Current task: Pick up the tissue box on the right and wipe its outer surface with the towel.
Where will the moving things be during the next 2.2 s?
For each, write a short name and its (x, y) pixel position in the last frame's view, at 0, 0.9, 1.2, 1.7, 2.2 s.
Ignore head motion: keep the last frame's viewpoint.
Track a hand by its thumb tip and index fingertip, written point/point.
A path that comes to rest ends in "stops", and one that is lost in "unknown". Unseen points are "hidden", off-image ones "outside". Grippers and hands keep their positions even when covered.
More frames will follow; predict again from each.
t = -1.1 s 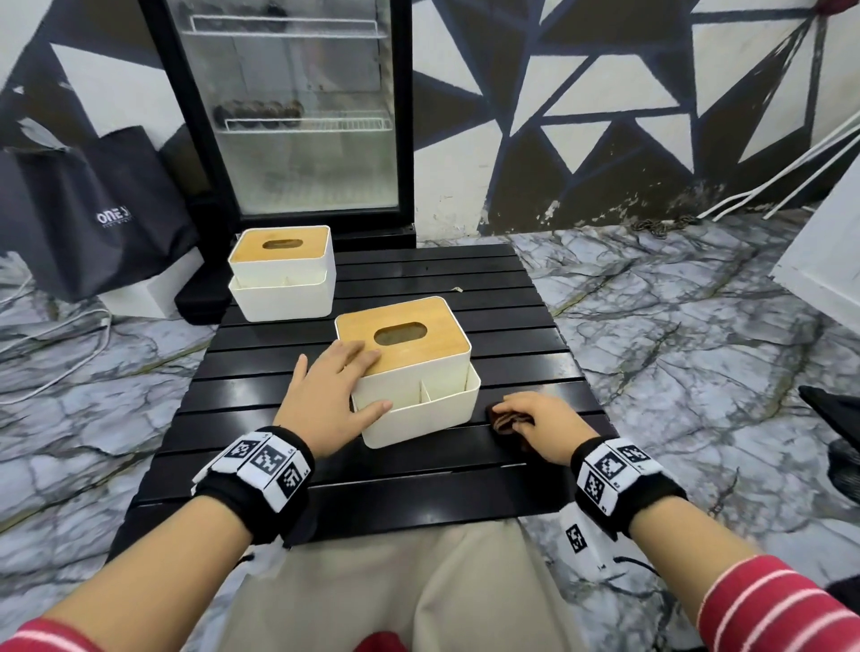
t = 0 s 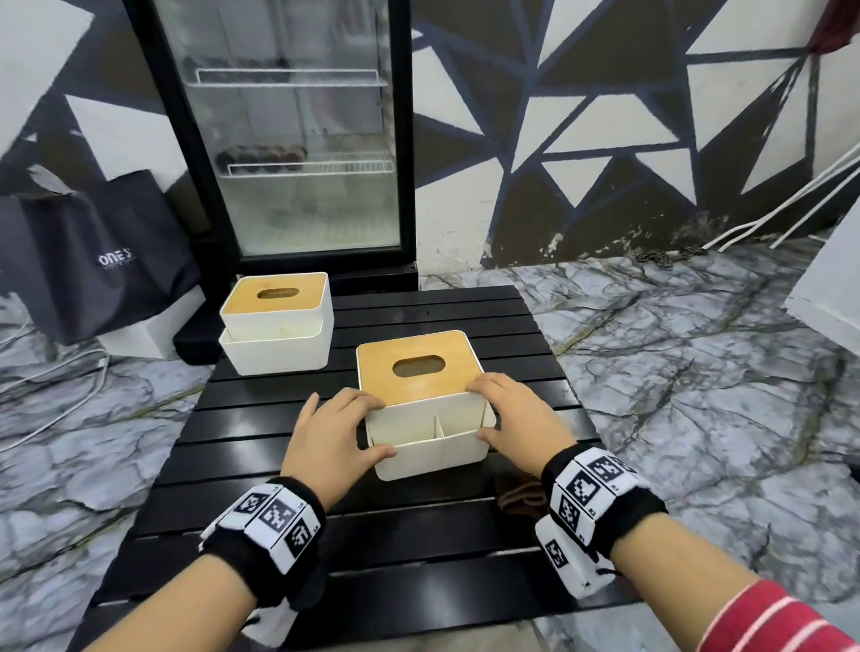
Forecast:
white tissue box with wooden lid: (423, 402) (467, 308) (468, 306) stops
left hand: (399, 444)/(387, 403) (434, 326)/(435, 296) (436, 325)/(436, 294) (442, 324)/(443, 293) (446, 320)/(447, 289)
right hand: (476, 428)/(462, 381) (507, 330)/(500, 298) (506, 328)/(500, 298) (514, 327)/(506, 296) (516, 326)/(508, 292)

